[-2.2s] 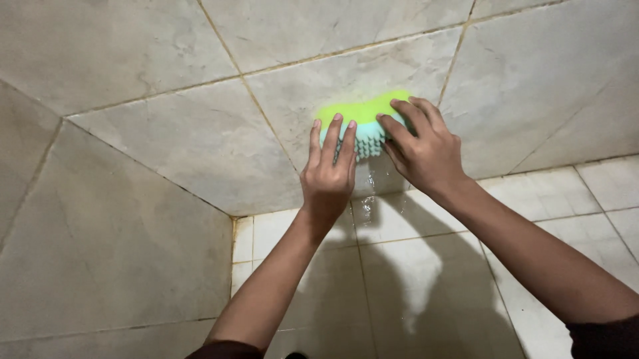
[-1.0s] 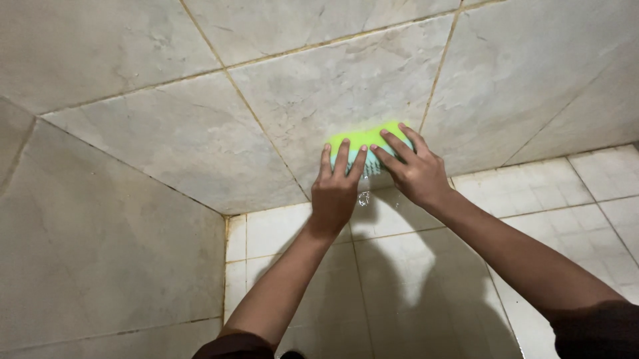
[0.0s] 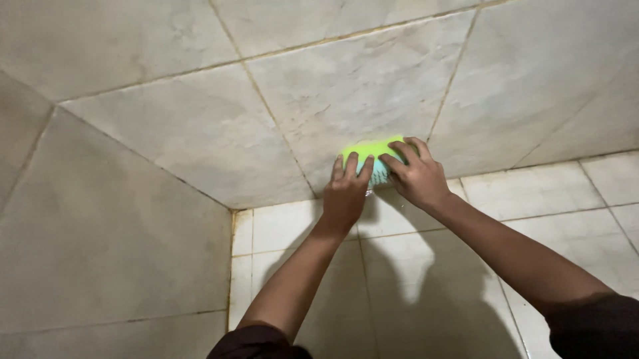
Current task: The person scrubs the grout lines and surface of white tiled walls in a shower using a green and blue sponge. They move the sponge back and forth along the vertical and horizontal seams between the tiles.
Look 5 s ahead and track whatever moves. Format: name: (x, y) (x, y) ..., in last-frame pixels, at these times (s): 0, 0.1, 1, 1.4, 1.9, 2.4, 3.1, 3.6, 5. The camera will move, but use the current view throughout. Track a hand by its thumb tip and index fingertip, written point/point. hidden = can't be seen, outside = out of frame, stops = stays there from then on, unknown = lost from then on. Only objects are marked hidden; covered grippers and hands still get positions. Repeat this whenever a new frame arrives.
green and blue sponge: (374, 160) (358, 162) (348, 167) (380, 164) (387, 168) (377, 174) (335, 164) (320, 128) (282, 129)
left hand: (356, 177)/(369, 156) (343, 179)/(353, 159) (333, 187)/(345, 166) (365, 183)/(377, 164) (365, 191)/(382, 171) (365, 192)/(371, 176) (322, 181)/(327, 164) (303, 152)/(310, 126) (284, 162)/(265, 134)
right hand: (391, 173)/(382, 158) (377, 177)/(367, 160) (367, 182)/(356, 166) (396, 180)/(388, 164) (401, 184)/(393, 168) (391, 190)/(383, 173) (356, 175)/(348, 162) (346, 146)/(335, 125) (301, 161)/(278, 135)

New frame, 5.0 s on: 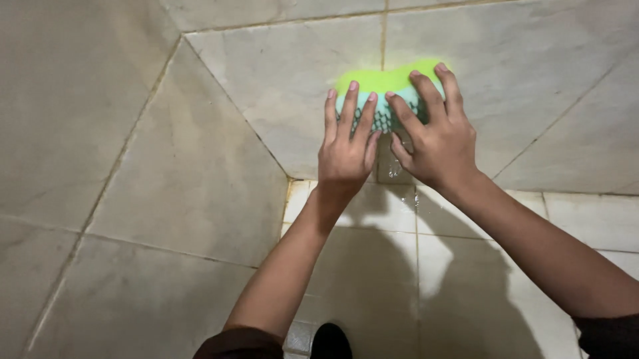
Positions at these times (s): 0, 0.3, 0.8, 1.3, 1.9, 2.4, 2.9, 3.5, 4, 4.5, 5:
green and blue sponge: (389, 94) (385, 116) (384, 137) (372, 119) (372, 91) (360, 120) (371, 143) (394, 152) (430, 121) (471, 82) (478, 87)
left hand: (378, 130)/(374, 95) (365, 141)/(374, 116) (362, 164)/(373, 138) (360, 141)/(364, 120) (349, 119)/(350, 89) (340, 141)/(341, 117) (348, 163)/(359, 140) (375, 168)/(385, 147) (410, 140)/(421, 120) (436, 117)/(463, 80) (450, 120)/(471, 80)
right hand: (397, 132)/(386, 99) (397, 139)/(388, 121) (395, 154)/(387, 140) (393, 138)/(386, 121) (397, 112)/(386, 91) (395, 138)/(366, 119) (392, 158)/(383, 145) (418, 165)/(410, 148) (454, 142)/(456, 121) (485, 114)/(482, 84) (483, 116)/(486, 83)

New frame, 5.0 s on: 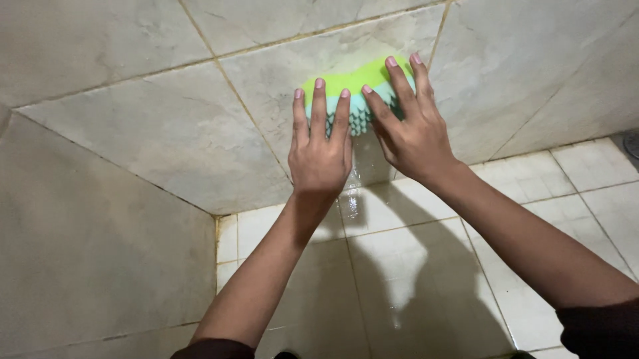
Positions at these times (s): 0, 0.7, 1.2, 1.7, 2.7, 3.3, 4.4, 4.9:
green and blue sponge: (357, 96) (364, 131) (363, 157) (364, 164) (372, 87) (358, 98) (358, 117) (357, 129)
left hand: (344, 129)/(346, 92) (338, 157)/(356, 132) (340, 178)/(361, 159) (345, 185)/(363, 169) (339, 121)/(355, 88) (351, 136)/(349, 99) (351, 148)/(347, 119) (347, 153)/(348, 129)
right hand: (373, 120)/(362, 92) (383, 148)/(367, 128) (379, 174)/(370, 157) (379, 183)/(372, 165) (395, 117)/(384, 85) (374, 130)/(365, 101) (369, 140)/(359, 120) (370, 148)/(358, 129)

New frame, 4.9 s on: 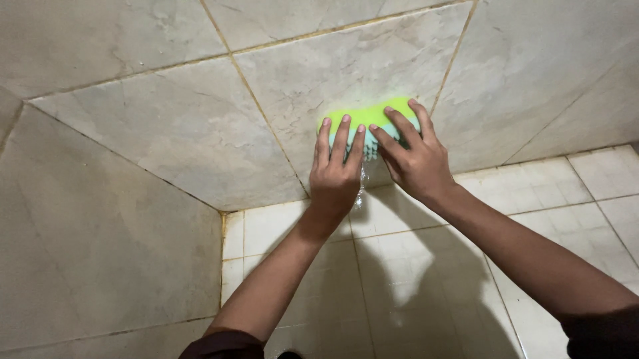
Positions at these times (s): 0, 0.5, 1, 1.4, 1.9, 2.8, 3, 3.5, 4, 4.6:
green and blue sponge: (369, 128) (372, 137) (372, 148) (374, 154) (377, 159) (374, 162) (373, 155) (375, 97) (379, 99) (376, 115)
left hand: (359, 152)/(361, 127) (351, 166)/(364, 139) (356, 173)/(366, 149) (351, 180)/(367, 156) (350, 184)/(369, 161) (351, 189)/(369, 166) (348, 178)/(365, 151) (355, 135)/(367, 97) (372, 134)/(369, 97) (359, 143)/(369, 115)
right hand: (382, 147)/(370, 128) (383, 157)/(372, 140) (384, 164)/(373, 150) (386, 170)/(374, 156) (388, 176)/(375, 162) (391, 178)/(380, 165) (393, 167)/(381, 153) (406, 116)/(394, 94) (395, 124)/(388, 93) (395, 135)/(385, 111)

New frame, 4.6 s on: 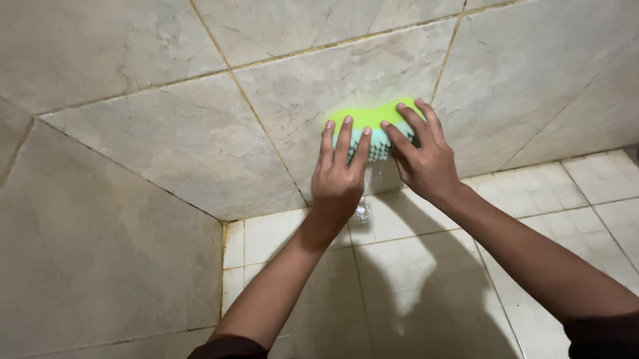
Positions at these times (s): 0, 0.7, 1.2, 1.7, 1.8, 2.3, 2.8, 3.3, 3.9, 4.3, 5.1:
green and blue sponge: (373, 129) (384, 110) (385, 107) (414, 90) (423, 70) (442, 57) (434, 66) (376, 91) (356, 115) (370, 137) (343, 155)
left hand: (358, 155)/(367, 129) (356, 134)/(369, 109) (362, 134)/(371, 116) (390, 114)/(398, 100) (399, 100)/(409, 83) (419, 104)/(425, 50) (418, 118)/(414, 68) (359, 134)/(353, 91) (342, 154)/(338, 115) (358, 173)/(348, 139) (331, 188)/(319, 156)
right hand: (392, 147)/(383, 125) (412, 126)/(404, 101) (418, 119)/(411, 104) (447, 100)/(441, 86) (459, 85)/(456, 69) (478, 78)/(473, 51) (469, 92)/(466, 54) (407, 114)/(396, 80) (396, 129)/(375, 98) (409, 149)/(389, 125) (378, 176)/(359, 149)

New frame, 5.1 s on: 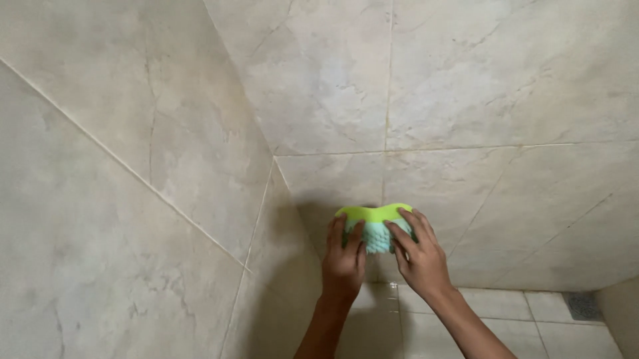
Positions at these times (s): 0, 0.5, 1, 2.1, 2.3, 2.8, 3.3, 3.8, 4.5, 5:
green and blue sponge: (375, 225) (383, 214) (391, 197) (319, 192) (321, 197) (323, 207) (325, 215) (329, 226) (326, 204) (326, 206)
left hand: (363, 246)/(361, 222) (373, 230)/(373, 211) (378, 215)/(381, 193) (307, 209)/(309, 188) (311, 212)/(312, 193) (307, 225)/(316, 204) (309, 230)/(317, 212) (310, 239)/(322, 224) (306, 223)/(314, 200) (320, 232)/(322, 205)
right hand: (395, 243)/(387, 223) (401, 231)/(395, 212) (407, 212)/(402, 194) (337, 206)/(328, 189) (340, 211)/(333, 193) (342, 221)/(329, 204) (345, 229)/(330, 214) (345, 240)/(333, 225) (344, 220)/(334, 203) (335, 229)/(328, 206)

